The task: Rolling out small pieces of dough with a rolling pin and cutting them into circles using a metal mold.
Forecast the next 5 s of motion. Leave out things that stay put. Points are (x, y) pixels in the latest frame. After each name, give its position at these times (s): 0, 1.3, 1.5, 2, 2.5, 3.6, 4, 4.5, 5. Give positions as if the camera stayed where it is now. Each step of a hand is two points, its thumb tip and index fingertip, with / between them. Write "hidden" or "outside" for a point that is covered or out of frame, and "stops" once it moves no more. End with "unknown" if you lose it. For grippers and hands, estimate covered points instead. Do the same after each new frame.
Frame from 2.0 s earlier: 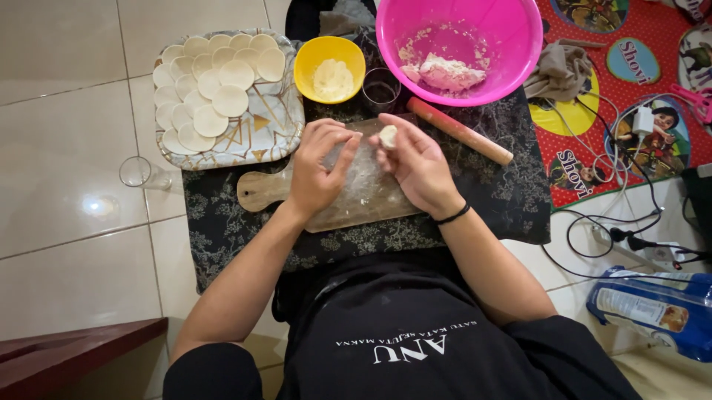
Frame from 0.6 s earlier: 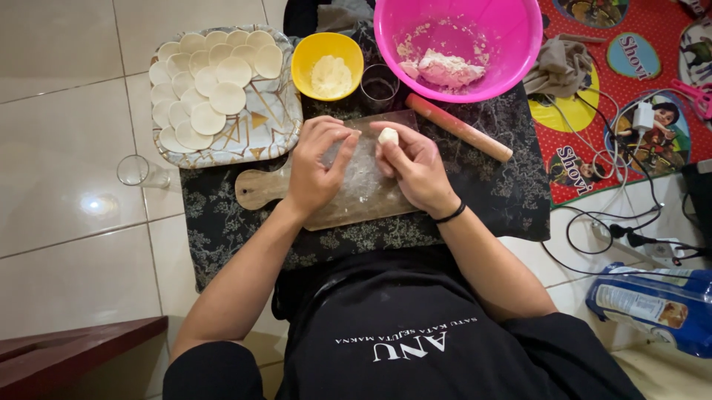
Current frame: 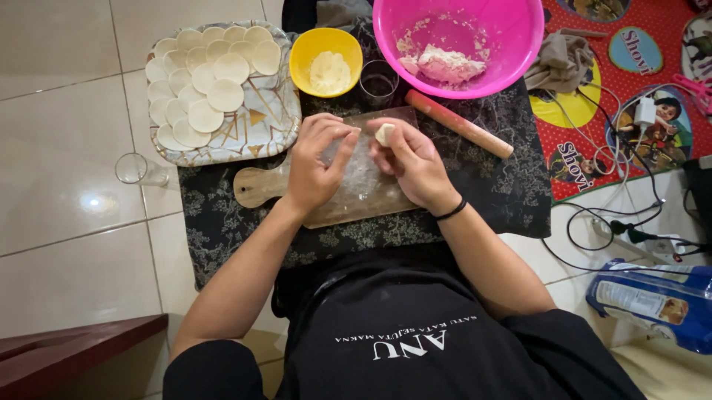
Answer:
small piece of white dough: (385, 134) (390, 140) (387, 139) (373, 141) (377, 153) (369, 157) (369, 147) (369, 145) (368, 153)
left hand: (357, 134)/(358, 132) (358, 136)/(358, 132) (362, 138)/(362, 131) (365, 144)/(365, 131) (376, 159)/(373, 135) (369, 157)/(367, 154) (369, 149)/(365, 139) (365, 153)/(360, 141) (371, 165)/(364, 151)
right hand: (398, 127)/(373, 122) (394, 134)/(383, 113) (390, 132)/(379, 114) (373, 146)/(372, 113) (377, 149)/(368, 139) (368, 166)/(369, 119) (367, 161)/(373, 115) (372, 151)/(374, 136) (370, 152)/(371, 144)

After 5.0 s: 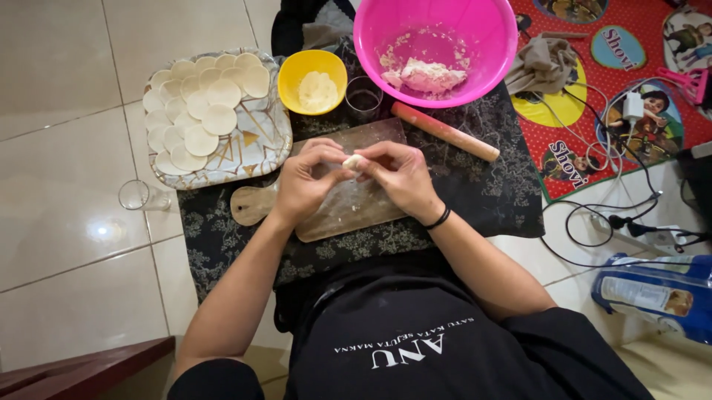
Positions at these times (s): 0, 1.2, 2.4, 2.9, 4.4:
right hand: (356, 163)/(356, 154) (353, 168)/(355, 163) (346, 177)/(351, 138) (347, 184)/(345, 144) (352, 164)/(351, 160)

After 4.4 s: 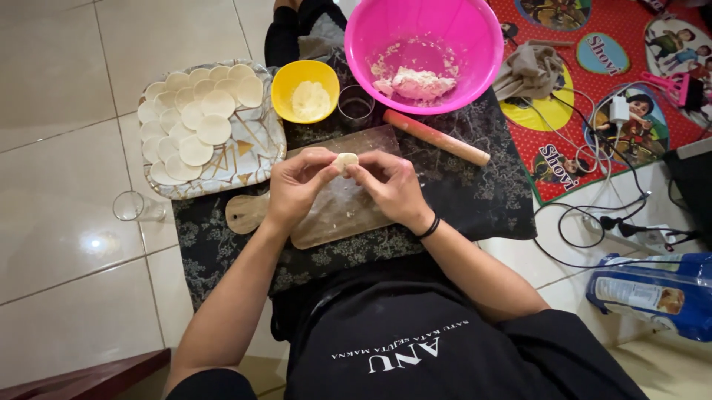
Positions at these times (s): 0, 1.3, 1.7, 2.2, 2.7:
right hand: (346, 169)/(346, 165) (346, 182)/(353, 132) (345, 182)/(344, 136) (350, 177)/(345, 145) (349, 178)/(357, 134)

